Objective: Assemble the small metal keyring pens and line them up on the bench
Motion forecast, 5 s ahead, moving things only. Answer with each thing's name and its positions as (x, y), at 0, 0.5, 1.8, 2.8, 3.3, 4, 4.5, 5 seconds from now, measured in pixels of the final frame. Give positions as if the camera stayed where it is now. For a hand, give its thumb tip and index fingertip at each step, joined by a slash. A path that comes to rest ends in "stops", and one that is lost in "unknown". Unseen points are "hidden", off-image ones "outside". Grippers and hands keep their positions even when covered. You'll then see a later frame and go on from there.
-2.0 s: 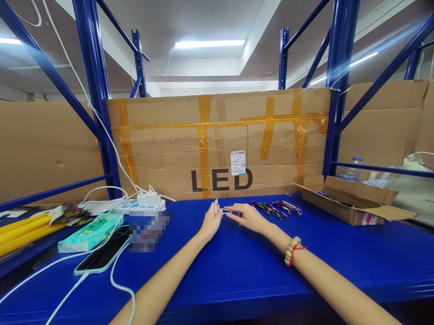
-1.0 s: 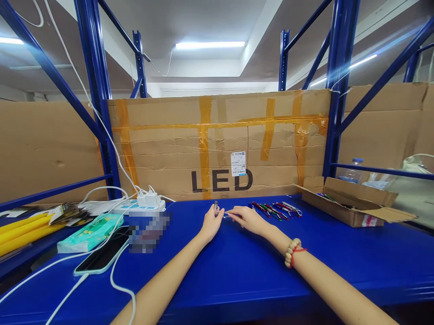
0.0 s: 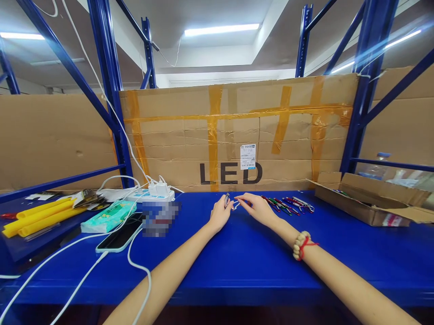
silver metal mini pen: (227, 200) (224, 200) (228, 204) hidden hidden (235, 209) (260, 187) (290, 199)
silver carabiner keyring cap: (236, 204) (235, 204) (238, 213) (240, 197) (237, 197) hidden hidden hidden
right hand: (239, 200)/(234, 199) (237, 204)/(234, 201) (237, 215)/(237, 217) (241, 200)/(238, 201) (239, 200)/(235, 197) (235, 213)/(229, 200) (265, 190)/(263, 190) (290, 201)/(289, 203)

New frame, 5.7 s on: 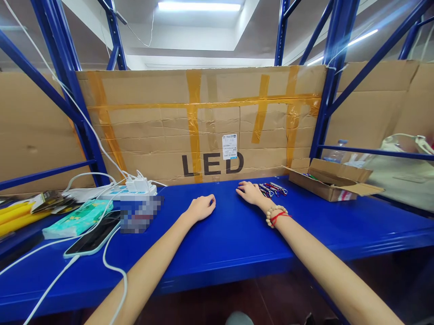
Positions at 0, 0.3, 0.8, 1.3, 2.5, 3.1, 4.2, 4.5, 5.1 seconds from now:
blue metal keyring pen: (241, 185) (247, 186) (234, 192) (218, 202) (216, 199) (216, 197) (219, 196) (220, 194) (222, 193)
left hand: (214, 202)/(214, 205) (214, 203)/(214, 205) (214, 203)/(215, 205) (220, 201)/(216, 204) (214, 194)/(210, 205) (214, 195)/(212, 204) (212, 191)/(213, 201) stops
right hand: (237, 189)/(238, 191) (247, 189)/(247, 193) (241, 196)/(235, 189) (220, 205)/(216, 204) (219, 202)/(213, 199) (217, 200)/(215, 200) (216, 200)/(216, 197) (216, 196)/(216, 196) (218, 196)/(216, 193)

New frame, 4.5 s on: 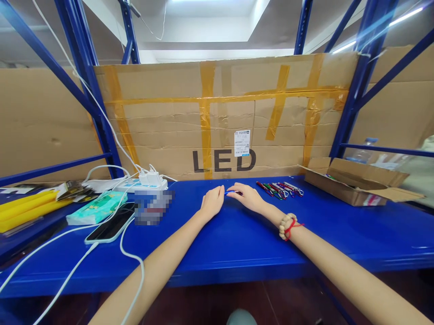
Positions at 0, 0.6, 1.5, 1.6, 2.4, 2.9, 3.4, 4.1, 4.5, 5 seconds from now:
left hand: (223, 186)/(224, 198) (226, 187)/(227, 194) (227, 192)/(229, 192) (225, 189)/(227, 191) (215, 183)/(222, 189) stops
right hand: (227, 193)/(227, 193) (229, 193)/(227, 190) (228, 193)/(227, 195) (227, 194)/(228, 196) (225, 199)/(226, 197) stops

